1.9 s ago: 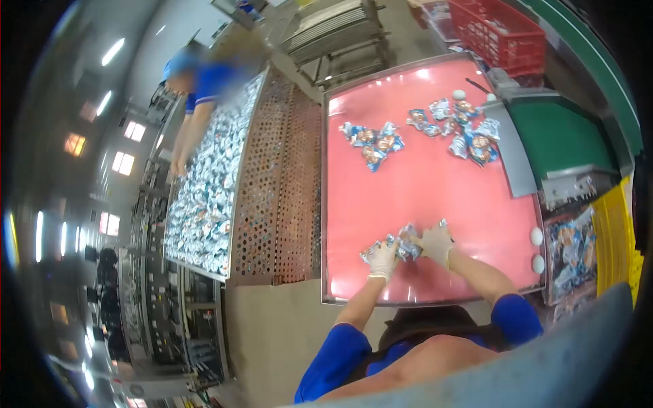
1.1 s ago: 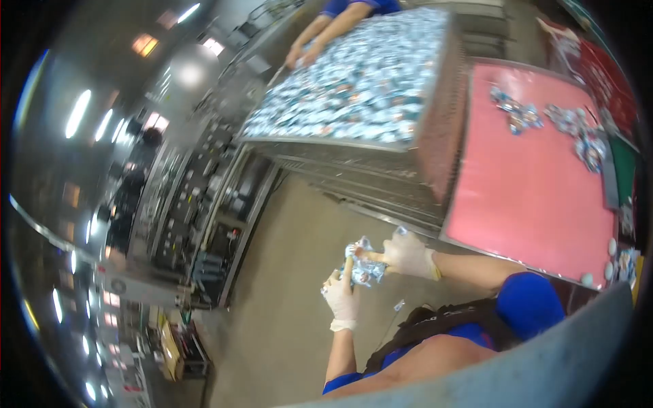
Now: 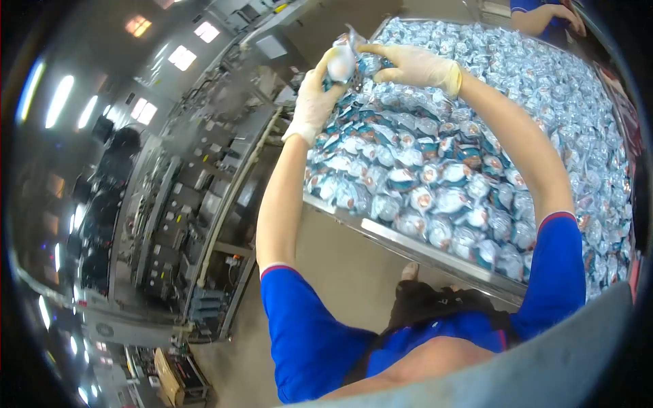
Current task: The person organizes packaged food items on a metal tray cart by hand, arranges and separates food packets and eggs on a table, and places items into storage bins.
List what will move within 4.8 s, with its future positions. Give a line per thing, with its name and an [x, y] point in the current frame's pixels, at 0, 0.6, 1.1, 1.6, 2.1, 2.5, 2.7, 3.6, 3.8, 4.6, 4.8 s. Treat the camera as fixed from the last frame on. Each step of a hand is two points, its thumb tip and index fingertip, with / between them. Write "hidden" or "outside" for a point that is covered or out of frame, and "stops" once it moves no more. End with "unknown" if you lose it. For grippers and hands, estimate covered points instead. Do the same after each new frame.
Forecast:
bunch of blue and silver food packets: [352, 63] [392, 83] [391, 87] [396, 84] [400, 84] hidden hidden hidden hidden hidden hidden
left hand: [345, 87]/[334, 53] [374, 86]/[391, 71] [372, 93]/[388, 73] [386, 91]/[386, 74] [386, 88]/[384, 74] [487, 255]/[516, 190] [520, 386]/[546, 365] [537, 319]/[534, 323] [536, 335]/[529, 335] [609, 310]/[607, 300] [617, 285]/[618, 272]
right hand: [377, 80]/[360, 49] [406, 97]/[400, 79] [392, 96]/[405, 80] [443, 59]/[457, 59] [589, 253]/[597, 231] unknown

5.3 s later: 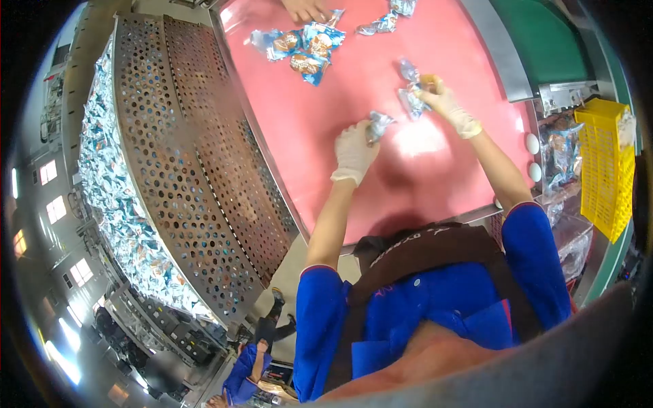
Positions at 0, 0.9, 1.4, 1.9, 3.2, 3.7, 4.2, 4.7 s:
bunch of blue and silver food packets: [412, 90] [438, 97] [408, 135] [412, 134] [412, 134] [416, 130] stops
blue and silver food packet: [379, 125] [380, 156] [377, 147] stops
blue and silver food packet: [308, 67] [308, 67] [308, 67] [307, 67] [343, 154] [341, 155] [341, 159] [340, 146]
blue and silver food packet: [409, 72] [438, 85] [438, 79] [426, 88] [439, 95] [437, 94] [436, 99] [426, 106]
left hand: [374, 142]/[369, 125] [385, 170]/[374, 148] [383, 163]/[367, 142] [311, 84]/[296, 62] [340, 167]/[344, 162] [340, 166]/[334, 159] [343, 168]/[315, 166] [395, 169]/[379, 138]
right hand: [415, 91]/[415, 81] [439, 126]/[439, 112] [411, 118]/[421, 111] [432, 111]/[423, 93] [442, 111]/[448, 83] [445, 113]/[448, 95] [442, 121]/[441, 104] [435, 103]/[434, 86]

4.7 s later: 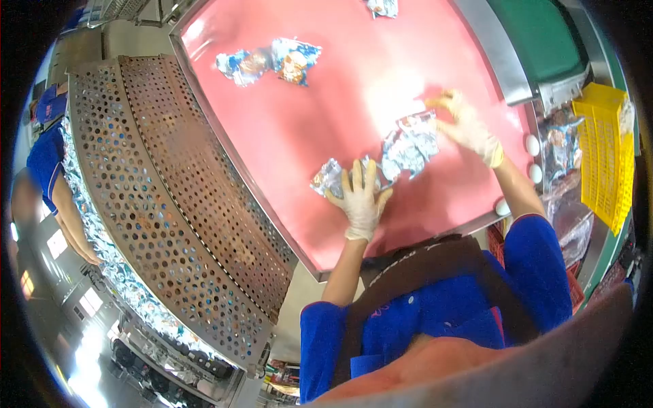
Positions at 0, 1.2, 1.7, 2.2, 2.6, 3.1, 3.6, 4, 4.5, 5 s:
bunch of blue and silver food packets: [410, 145] [416, 140] [413, 140] [405, 146] [413, 149] [409, 143] [379, 160] [372, 168] [373, 217] [313, 357]
blue and silver food packet: [367, 173] [372, 179] [373, 177] [375, 190] [375, 190] [375, 190] [363, 178] hidden hidden hidden
blue and silver food packet: [329, 178] [333, 184] [337, 184] [346, 203] [346, 203] [339, 193] [331, 186] [330, 195] hidden hidden
blue and silver food packet: [419, 128] [440, 128] [435, 133] hidden hidden hidden hidden hidden hidden hidden
left hand: [389, 192]/[370, 163] [383, 196]/[359, 171] [390, 194]/[372, 166] [420, 159]/[410, 142] [420, 150]/[421, 138] [372, 207]/[340, 180] [374, 187]/[368, 164] [370, 188]/[363, 169] [364, 244]/[353, 228] [324, 364]/[305, 368]
right hand: [430, 123]/[427, 103] [458, 148]/[455, 130] [447, 149]/[442, 128] [432, 184]/[431, 150] [438, 181]/[437, 151] [443, 154]/[436, 127] [407, 171]/[388, 153] [397, 175]/[382, 163] [403, 236]/[372, 222] [322, 375]/[304, 383]

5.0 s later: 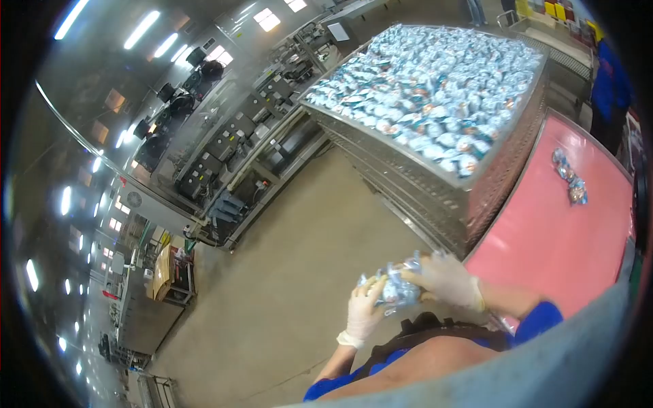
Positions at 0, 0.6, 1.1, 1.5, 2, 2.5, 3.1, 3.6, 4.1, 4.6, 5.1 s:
bunch of blue and silver food packets: [398, 287] [273, 142] [344, 38] [371, 49] [371, 53] [372, 55] [374, 56] [378, 53] hidden hidden hidden
left hand: [381, 305]/[383, 279] [275, 155]/[261, 141] [338, 46]/[336, 33] [364, 53]/[370, 43] [362, 57]/[372, 50] [367, 58]/[376, 50] [369, 56]/[373, 55] [368, 54]/[370, 50] [380, 58]/[385, 53] [381, 64]/[390, 59] [382, 68]/[388, 65]
right hand: [419, 296]/[405, 275] [289, 145]/[267, 131] [346, 44]/[349, 31] [368, 55]/[376, 46] [366, 59]/[377, 52] [367, 59]/[377, 55] [369, 60]/[379, 58] [380, 57]/[389, 52] [375, 49]/[385, 50] [381, 70]/[385, 68] [367, 73]/[372, 70]

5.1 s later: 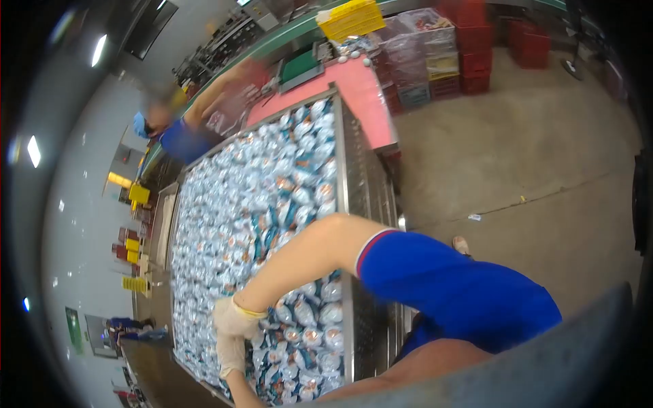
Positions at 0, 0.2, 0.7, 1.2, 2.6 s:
left hand: [238, 328]/[231, 324] [237, 295]/[228, 292] [276, 78]/[264, 78] [351, 39]/[347, 38] [378, 88]/[360, 89]
right hand: [251, 335]/[244, 328] [296, 299]/[278, 286] [469, 95]/[447, 91] [442, 66]/[437, 65] [448, 2]/outside

